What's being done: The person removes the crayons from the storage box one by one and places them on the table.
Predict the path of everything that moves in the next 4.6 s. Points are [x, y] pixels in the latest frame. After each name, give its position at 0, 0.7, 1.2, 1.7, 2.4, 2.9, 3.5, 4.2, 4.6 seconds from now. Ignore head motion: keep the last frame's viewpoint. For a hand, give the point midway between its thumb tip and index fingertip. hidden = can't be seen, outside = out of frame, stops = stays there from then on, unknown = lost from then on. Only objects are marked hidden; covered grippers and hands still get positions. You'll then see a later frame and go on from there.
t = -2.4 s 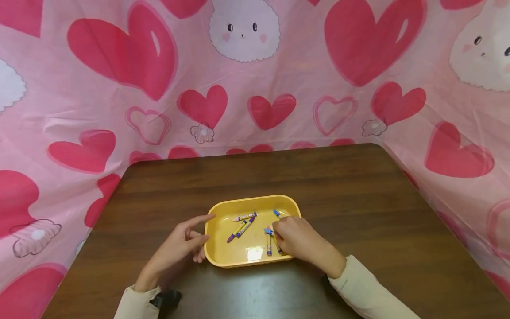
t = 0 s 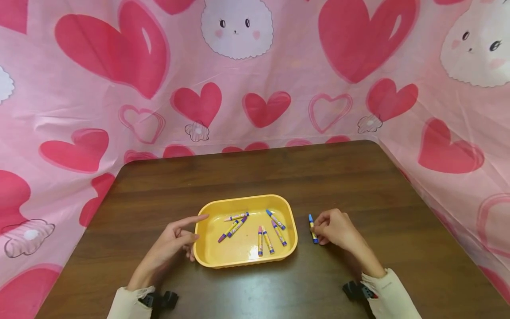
blue crayon: [276, 220] [276, 220] [276, 220] [276, 220] [276, 220] [270, 218] [263, 217] stops
right hand: [315, 231] [313, 237] [316, 224] [294, 222] [272, 221] [271, 224] [268, 222] [267, 218] [266, 218]

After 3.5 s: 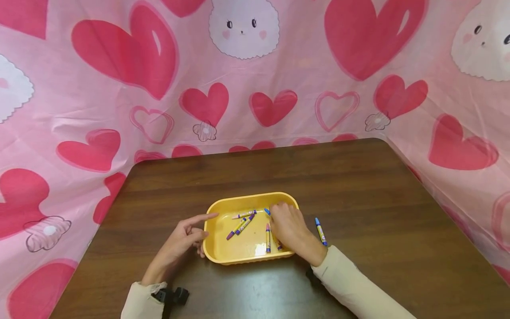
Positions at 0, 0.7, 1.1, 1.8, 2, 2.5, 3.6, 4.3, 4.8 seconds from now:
blue crayon: [270, 214] [270, 212] [270, 212] [284, 205] [292, 205] [320, 203] [328, 225] [325, 231] [322, 231]
right hand: [275, 220] [274, 216] [273, 216] [283, 208] [292, 208] [320, 207] [327, 226] [325, 230] [322, 228]

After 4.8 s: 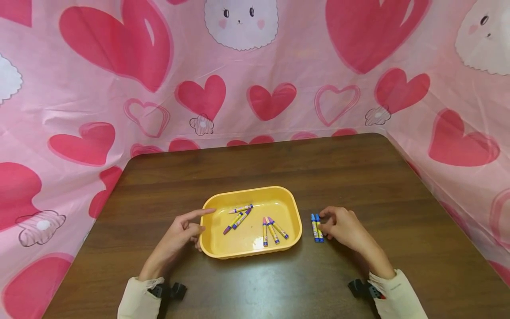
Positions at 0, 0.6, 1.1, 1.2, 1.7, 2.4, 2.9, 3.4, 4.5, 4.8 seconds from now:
light purple crayon: [278, 228] [278, 228] [278, 228] [278, 228] [278, 228] [273, 226] [269, 224] [269, 219] [299, 215] [309, 217]
right hand: [320, 224] [319, 221] [314, 212] [308, 210] [273, 211] [276, 226] [277, 228] [271, 223] [298, 212] [309, 213]

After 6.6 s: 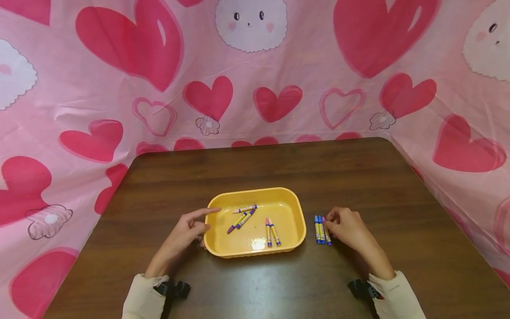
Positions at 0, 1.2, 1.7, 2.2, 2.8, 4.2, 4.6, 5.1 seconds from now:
pale peach crayon: [275, 234] [275, 234] hidden hidden hidden [261, 221] [297, 204] [333, 227]
right hand: [327, 225] [296, 218] [266, 234] [263, 234] [266, 239] [263, 227] [298, 206] [331, 229]

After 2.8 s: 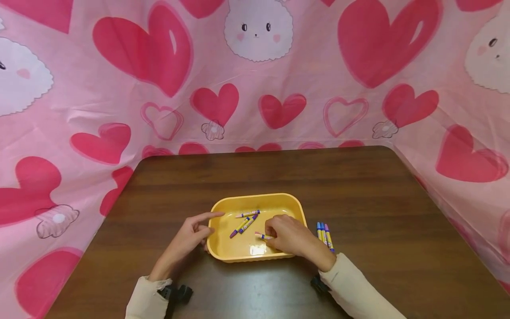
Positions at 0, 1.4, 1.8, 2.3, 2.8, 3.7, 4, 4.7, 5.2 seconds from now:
pale peach crayon: hidden [265, 225] [302, 208] [336, 233] [333, 237] stops
right hand: [269, 243] [266, 231] [301, 211] [334, 235] [335, 238] [334, 240] [334, 238] [327, 222] [286, 219]

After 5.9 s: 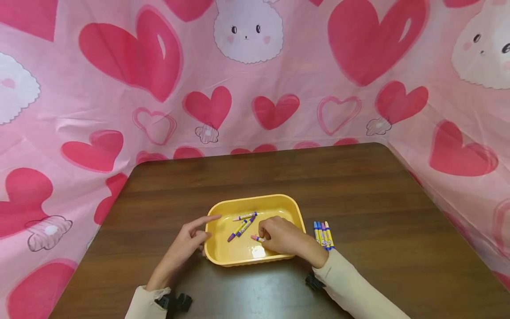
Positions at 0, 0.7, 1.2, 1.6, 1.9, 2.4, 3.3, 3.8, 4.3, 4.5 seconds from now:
pink crayon: [261, 239] [261, 239] [261, 238] [261, 237] [262, 237] [262, 236] [281, 228] [311, 224] [332, 227] [336, 230]
right hand: [264, 244] [262, 243] [262, 243] [262, 241] [262, 240] [261, 240] [280, 233] [308, 227] [332, 228] [336, 232]

